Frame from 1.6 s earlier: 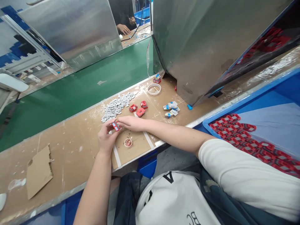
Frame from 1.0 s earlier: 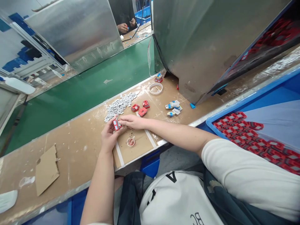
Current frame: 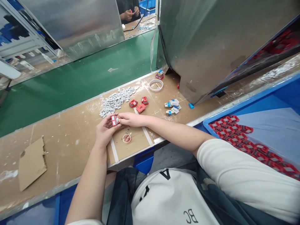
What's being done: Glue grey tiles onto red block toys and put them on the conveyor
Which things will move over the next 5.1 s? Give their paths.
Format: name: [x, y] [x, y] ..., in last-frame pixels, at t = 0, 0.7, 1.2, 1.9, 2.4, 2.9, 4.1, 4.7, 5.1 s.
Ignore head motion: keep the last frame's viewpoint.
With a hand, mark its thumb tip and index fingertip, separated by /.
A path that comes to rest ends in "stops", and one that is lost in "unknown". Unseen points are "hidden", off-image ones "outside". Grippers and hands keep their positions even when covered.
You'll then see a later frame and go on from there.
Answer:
red block toy car: [115, 120] [113, 120] [109, 118] [115, 120] stops
thin wooden glue stick: [129, 136] [129, 136] [125, 134] [120, 116] [120, 115] [126, 130] [119, 115] stops
left hand: [122, 125]/[116, 115] [120, 123]/[113, 114] [117, 121]/[109, 112] [123, 125]/[117, 116] stops
right hand: [117, 121]/[120, 124] [116, 117]/[121, 120] [123, 136]/[132, 133] [121, 110]/[129, 113] [119, 112]/[127, 114] [123, 125]/[129, 125] [117, 110]/[127, 113] [119, 113]/[128, 115] [118, 113]/[128, 115]

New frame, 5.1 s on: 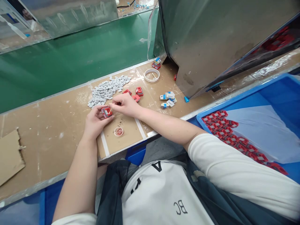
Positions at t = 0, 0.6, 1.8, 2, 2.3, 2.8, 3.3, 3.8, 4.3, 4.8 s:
red block toy car: [106, 112] [107, 112] [103, 111] [102, 110] [105, 109] [97, 111] [99, 112] [101, 113] [100, 110] [97, 110]
thin wooden glue stick: [111, 108] [110, 107] [117, 129] stops
white, blue and yellow toy top: hidden hidden hidden hidden hidden [120, 95] [104, 104] [103, 108] [101, 106] [97, 103]
left hand: [116, 117]/[107, 108] [116, 117]/[108, 108] [112, 114]/[105, 107] [111, 113]/[104, 106] [112, 113]/[106, 106] [106, 113]/[100, 105] [107, 112]/[101, 105] [108, 113]/[102, 106] [107, 110]/[99, 98] [88, 102]/[98, 102]
right hand: [109, 104]/[120, 106] [108, 100]/[120, 104] [112, 130]/[126, 121] [118, 86]/[127, 94] [162, 98]/[162, 93] [118, 96]/[118, 95] [104, 107]/[100, 102] [107, 111]/[100, 106] [104, 107]/[96, 101] [99, 111]/[94, 95]

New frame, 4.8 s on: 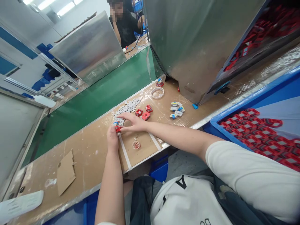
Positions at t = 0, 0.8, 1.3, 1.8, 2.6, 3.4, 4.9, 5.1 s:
red block toy car: [119, 129] [122, 124] [122, 126] [122, 125] [122, 126] [121, 132] [120, 139] [120, 139]
white, blue and yellow toy top: [118, 124] [120, 120] [120, 122] [119, 122] [121, 122] [120, 128] [119, 135] [119, 135]
left hand: [113, 124]/[119, 123] [105, 125]/[116, 123] [125, 131]/[117, 117] [119, 126]/[116, 118] [119, 127]/[117, 122] [117, 133]/[114, 126] [115, 143]/[113, 133] [115, 142]/[114, 132]
right hand: [120, 130]/[116, 118] [119, 128]/[118, 117] [119, 130]/[118, 122] [119, 129]/[119, 122] [118, 131]/[117, 118] [119, 134]/[113, 122] [120, 143]/[112, 129] [120, 142]/[111, 130]

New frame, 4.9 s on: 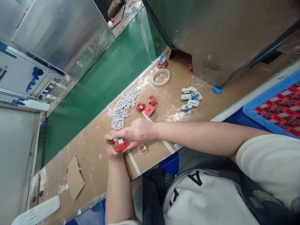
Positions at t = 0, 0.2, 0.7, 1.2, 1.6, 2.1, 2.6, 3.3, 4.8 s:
red block toy car: [121, 146] [122, 144] [123, 143] [123, 144] [113, 134] [96, 154] [114, 104] [126, 78] [151, 51]
red block toy car: [152, 101] [152, 101] [152, 101] [152, 101] [152, 101] [152, 101] [152, 101] [152, 101] [143, 116]
white, blue and yellow toy top: [120, 141] [120, 139] [121, 139] [120, 139] [112, 128] [102, 139] [114, 97] [125, 72] [148, 46]
left hand: [116, 153]/[113, 139] [116, 151]/[113, 138] [116, 149]/[113, 137] [119, 150]/[113, 138] [116, 137]/[111, 127] [126, 128]/[115, 121] [123, 126]/[109, 117] [125, 126]/[125, 120] [140, 128]/[137, 116]
right hand: [123, 150]/[109, 136] [123, 150]/[109, 137] [123, 149]/[110, 135] [124, 148]/[113, 135] [121, 135]/[116, 120] [121, 134]/[122, 133] [123, 103]/[123, 98] [139, 81]/[132, 78] [135, 102]/[135, 105]

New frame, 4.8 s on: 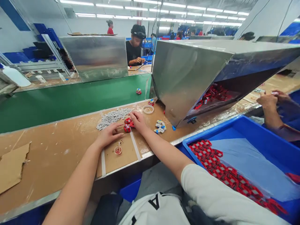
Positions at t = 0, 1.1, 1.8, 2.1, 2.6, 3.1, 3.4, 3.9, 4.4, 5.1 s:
red block toy car: [129, 126] [105, 128] [113, 130] [114, 131] [117, 132] [117, 132] [116, 132] [108, 127] [108, 128] [107, 129]
thin wooden glue stick: [119, 146] [118, 146] [118, 143] [119, 142] [121, 126] [120, 128] [122, 130] hidden hidden hidden
small grey tile: hidden hidden hidden hidden hidden hidden hidden hidden [122, 115] [112, 126]
left hand: [123, 134]/[124, 125] [113, 127]/[106, 125] [120, 135]/[115, 126] [120, 136]/[115, 128] [123, 137]/[117, 130] [123, 138]/[117, 130] [122, 136]/[117, 129] [114, 128]/[109, 123] [115, 130]/[110, 124] [116, 131]/[109, 126]
right hand: [130, 114]/[127, 116] [113, 150]/[120, 147] [113, 141]/[123, 142] [114, 142]/[123, 142] [120, 122]/[128, 127] [117, 124]/[125, 129] [117, 126]/[125, 132] [124, 116]/[125, 118] [125, 118]/[125, 119] [109, 125]/[112, 127]

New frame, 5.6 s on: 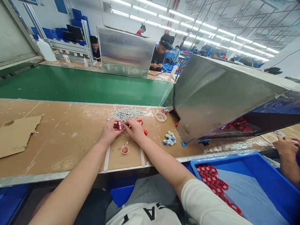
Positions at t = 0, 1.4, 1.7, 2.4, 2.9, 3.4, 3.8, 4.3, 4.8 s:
left hand: [126, 128]/[121, 123] [122, 125]/[122, 121] [122, 125]/[123, 119] [121, 125]/[121, 120] [120, 127]/[120, 116] [125, 127]/[121, 119] [127, 132]/[124, 122] [128, 134]/[126, 124] [128, 134]/[126, 125]
right hand: [124, 124]/[124, 127] [120, 126]/[121, 127] [121, 125]/[121, 126] [121, 127]/[121, 126] [125, 144]/[129, 146] [125, 147]/[130, 148] [131, 121]/[137, 126] [129, 121]/[133, 126] [129, 124]/[132, 128]

